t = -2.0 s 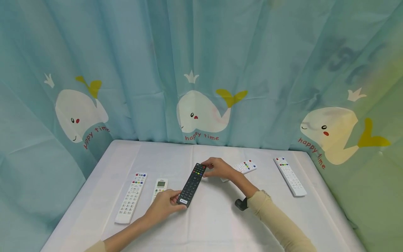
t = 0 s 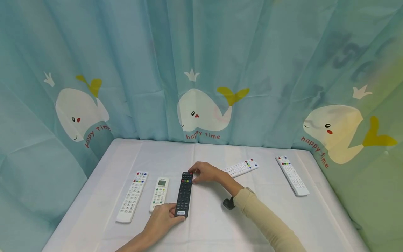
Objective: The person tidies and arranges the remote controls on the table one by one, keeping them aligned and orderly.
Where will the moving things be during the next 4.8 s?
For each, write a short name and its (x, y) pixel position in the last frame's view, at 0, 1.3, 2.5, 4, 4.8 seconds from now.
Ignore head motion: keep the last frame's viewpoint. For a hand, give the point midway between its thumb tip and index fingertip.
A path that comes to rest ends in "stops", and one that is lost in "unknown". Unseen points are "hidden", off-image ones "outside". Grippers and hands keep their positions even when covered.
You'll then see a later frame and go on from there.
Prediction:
left hand: (182, 213) (178, 212) (186, 190) (212, 174) (220, 170)
right hand: (190, 178) (188, 178) (203, 168) (244, 164) (256, 165)

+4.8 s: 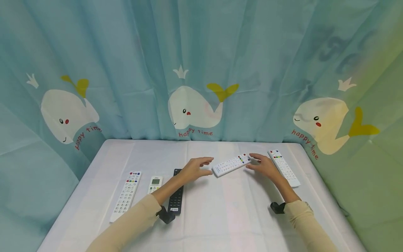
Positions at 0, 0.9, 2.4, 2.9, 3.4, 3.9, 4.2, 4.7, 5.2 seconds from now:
white remote with blue logo: (231, 165) (231, 164) (232, 167) (231, 168) (228, 170) (223, 173) (219, 175) (214, 178) (211, 183)
left hand: (213, 166) (216, 167) (218, 172) (217, 173) (216, 177) (211, 182) (208, 186) (205, 191) (203, 199)
right hand: (249, 161) (248, 162) (247, 162) (246, 162) (242, 162) (236, 163) (232, 164) (226, 165) (220, 167)

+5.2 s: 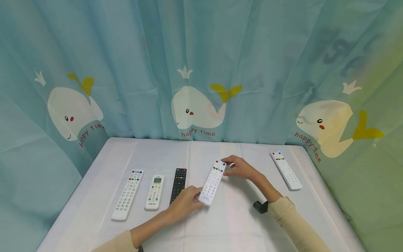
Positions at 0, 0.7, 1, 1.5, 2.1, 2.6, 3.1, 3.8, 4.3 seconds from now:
white remote with blue logo: (213, 183) (208, 189) stops
left hand: (204, 199) (204, 208) (204, 212) (205, 213) (205, 213) (205, 213) (204, 208) (209, 192) (222, 188)
right hand: (222, 168) (214, 172) (212, 174) (212, 175) (211, 175) (210, 175) (212, 171) (221, 165) (236, 165)

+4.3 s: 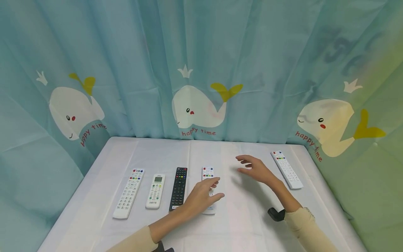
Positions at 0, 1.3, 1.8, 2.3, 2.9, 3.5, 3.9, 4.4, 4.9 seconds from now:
left hand: (222, 187) (260, 179) (272, 178) (282, 181) (282, 181) (285, 180) stops
right hand: (237, 164) (279, 172) (293, 175) (300, 176) (299, 178) (297, 179) (296, 179) (294, 179) (293, 178)

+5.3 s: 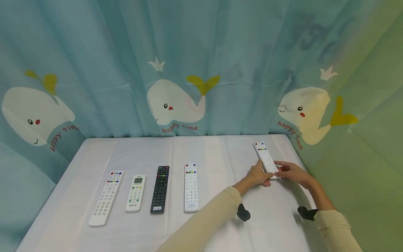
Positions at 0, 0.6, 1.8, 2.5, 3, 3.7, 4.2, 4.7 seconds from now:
white remote with colored buttons: (266, 160) (266, 159) (261, 156) (253, 155) (247, 157) (236, 161) (230, 166) (224, 176)
left hand: (269, 169) (268, 168) (259, 163) (252, 165) (245, 166) (233, 170) (227, 174) (221, 184)
right hand: (274, 169) (274, 168) (267, 166) (258, 165) (252, 167) (242, 170) (236, 175) (231, 185)

